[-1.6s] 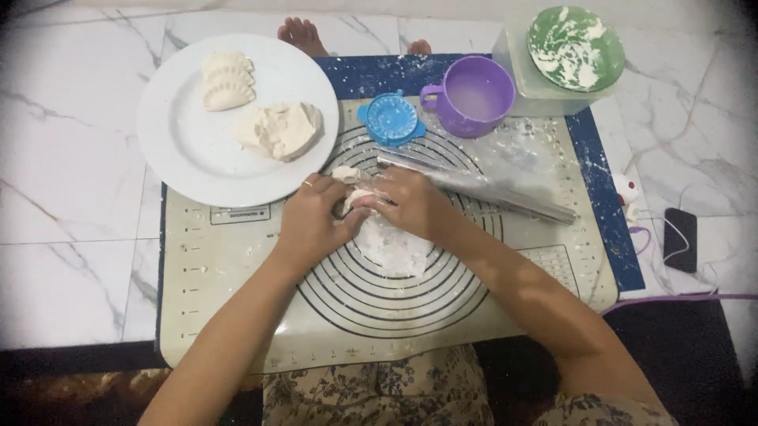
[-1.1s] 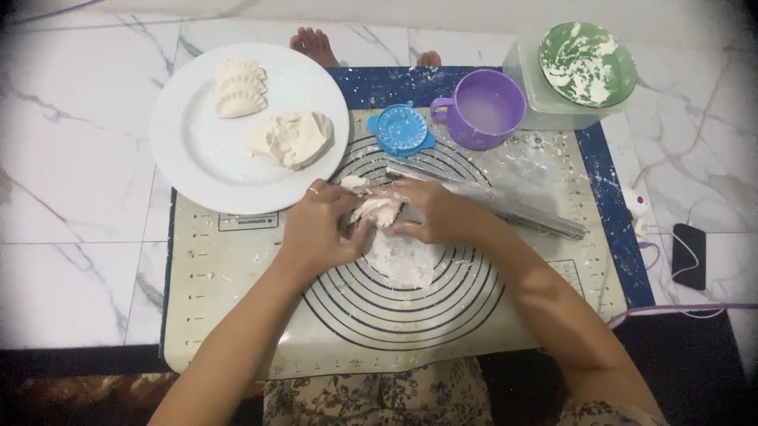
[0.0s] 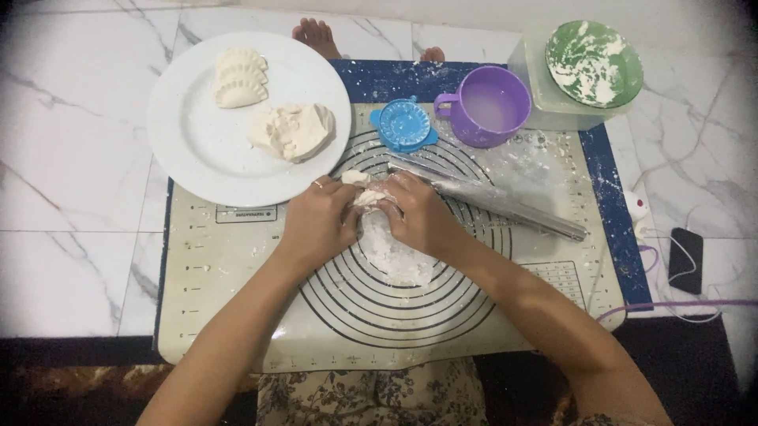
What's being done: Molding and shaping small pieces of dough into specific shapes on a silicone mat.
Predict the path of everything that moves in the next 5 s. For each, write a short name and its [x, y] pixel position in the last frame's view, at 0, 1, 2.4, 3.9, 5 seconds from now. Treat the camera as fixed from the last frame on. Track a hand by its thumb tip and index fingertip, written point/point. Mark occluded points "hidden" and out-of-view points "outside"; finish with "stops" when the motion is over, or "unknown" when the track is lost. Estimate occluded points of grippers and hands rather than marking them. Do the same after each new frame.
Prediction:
right hand: [373, 200]/[374, 195] [394, 211]/[386, 201] [383, 216]/[384, 198] [386, 219]/[388, 197] [386, 197]/[388, 179]

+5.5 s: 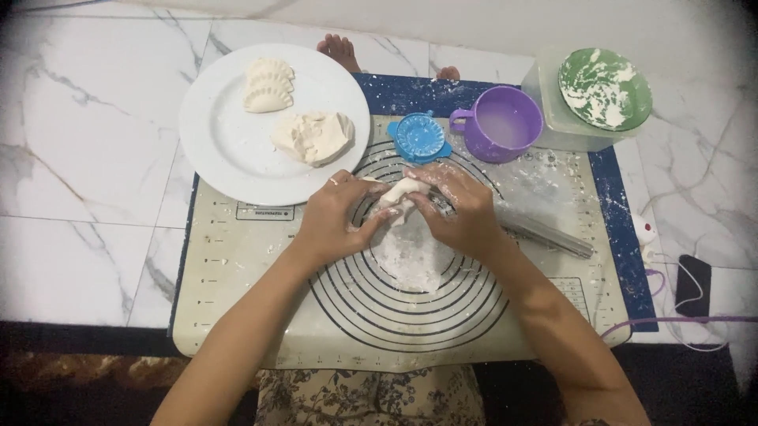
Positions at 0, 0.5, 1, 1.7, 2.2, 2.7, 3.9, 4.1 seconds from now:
hand-sized piece of white dough: [402, 195] [389, 213] [393, 224] [385, 221] [381, 216] [381, 210] [380, 220] [380, 220]
clear plastic container topped with green dish: [591, 101] [591, 101] [591, 101] [591, 101] [591, 101] [591, 101] [559, 103] [559, 101]
left hand: [389, 212]/[382, 192] [383, 239]/[377, 201] [380, 233]/[376, 208] [390, 248]/[369, 198] [381, 233]/[369, 200] [375, 220]/[370, 209] [354, 185]/[356, 174] [356, 183]/[355, 171]
right hand: [409, 192]/[409, 176] [404, 217]/[404, 206] [404, 241]/[400, 208] [393, 243]/[389, 209] [381, 231]/[378, 202] [388, 217]/[385, 204] [613, 124]/[600, 131] [601, 125]/[602, 131]

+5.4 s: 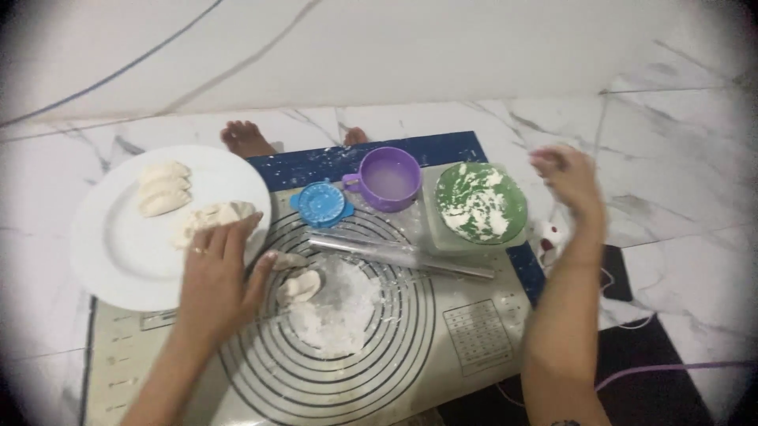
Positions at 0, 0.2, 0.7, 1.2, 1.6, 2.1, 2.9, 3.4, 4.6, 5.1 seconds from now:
left hand: [275, 252]/[259, 216] [269, 200]/[266, 182] [281, 194]/[277, 182] [284, 195]/[276, 176] [288, 192]/[286, 179] [290, 192]/[293, 171] [288, 190]/[294, 175] [289, 187]/[294, 174] [308, 188]/[309, 175] [308, 188]/[311, 174]
right hand: [531, 160]/[536, 154] [481, 161]/[479, 141] [484, 140]/[473, 146] [471, 172]/[471, 159] [478, 150]/[475, 137] [468, 160]/[472, 154] [467, 153]/[470, 151] [468, 151]/[471, 152] [461, 151]/[462, 145] [461, 145]/[460, 140]

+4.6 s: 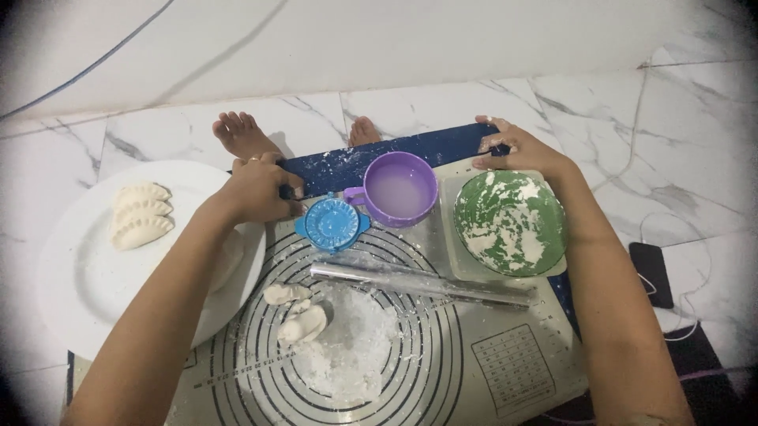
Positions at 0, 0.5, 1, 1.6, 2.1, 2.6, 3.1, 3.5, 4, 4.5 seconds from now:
white plate with dumplings and dough: [150, 258] [150, 258] [150, 258] [150, 258] [150, 258] [150, 258] [150, 258] [156, 257] [165, 245] [164, 261]
silicone baking mat: [342, 340] [344, 338] [345, 336] [346, 334] [350, 330] [351, 325] [296, 369] stops
left hand: [300, 209]/[301, 191] [300, 209]/[303, 191] [299, 204]/[302, 189] [295, 199]/[304, 179] [288, 201]/[287, 194] [297, 196]/[291, 183] [44, 245]/outside [43, 271]/[61, 279] [39, 260]/[42, 254] [57, 276]/[62, 273]
right hand: [476, 163]/[477, 155] [476, 156]/[474, 149] [472, 156]/[472, 146] [472, 144]/[472, 135] [475, 139]/[480, 140] [485, 140]/[491, 142] [608, 82]/[618, 63] [241, 211]/[267, 191] [266, 205]/[289, 207] [275, 219]/[286, 218]

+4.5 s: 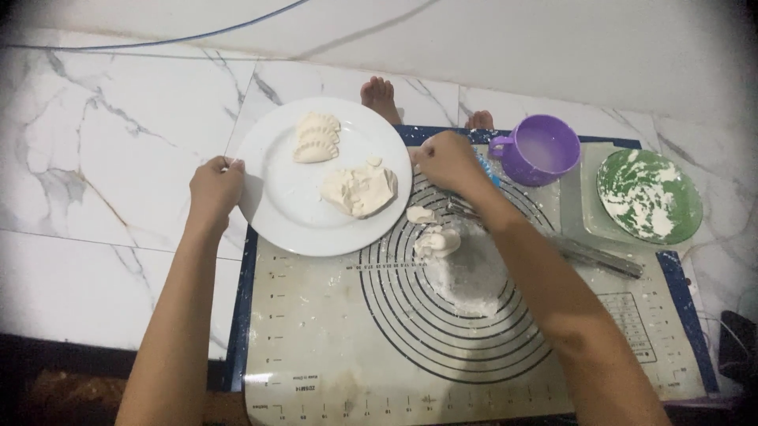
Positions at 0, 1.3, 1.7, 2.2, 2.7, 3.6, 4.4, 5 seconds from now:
hand-sized piece of white dough: [437, 243] [434, 255] [440, 233] [438, 248] [436, 254] [432, 247] [437, 262] [442, 261]
left hand: [237, 165]/[231, 166] [421, 209]/[416, 199] [403, 196]/[399, 177] [424, 270]/[420, 234] [427, 273]/[427, 236] [420, 251]/[424, 240] [437, 271]/[434, 228] [442, 249]/[438, 239]
right hand: [420, 164]/[426, 168] [421, 272]/[433, 237] [425, 252]/[446, 223] [431, 272]/[440, 232] [438, 271]/[439, 241] [440, 250]/[436, 246] [454, 264]/[461, 237] [445, 270]/[450, 243]

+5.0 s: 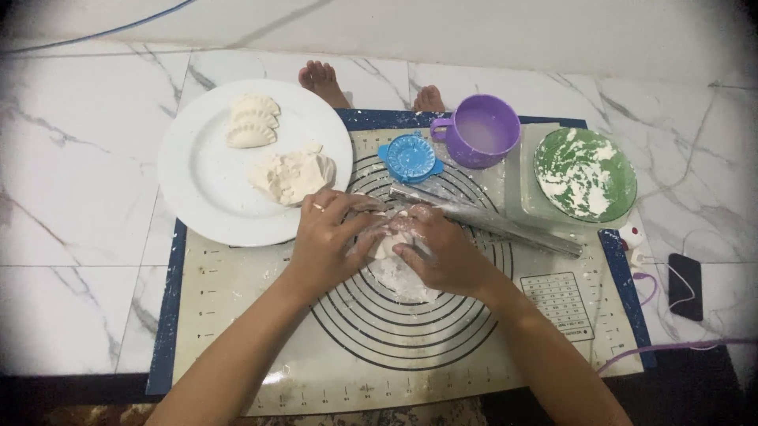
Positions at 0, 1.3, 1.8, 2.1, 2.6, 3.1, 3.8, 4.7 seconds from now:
small dough scrap: [361, 195] [361, 195] [361, 195] [361, 195] [361, 196] [361, 197] [365, 167] [365, 167]
left hand: [386, 231]/[382, 221] [381, 220]/[379, 221] [384, 249]/[381, 229] [387, 238]/[387, 222] [356, 225]/[359, 199] [360, 215]/[366, 208] [354, 218]/[365, 205] [350, 216]/[359, 198]
right hand: [396, 251]/[398, 223] [415, 253]/[405, 259] [403, 240]/[407, 212] [395, 252]/[395, 224] [394, 230]/[391, 223] [385, 220]/[384, 215] stops

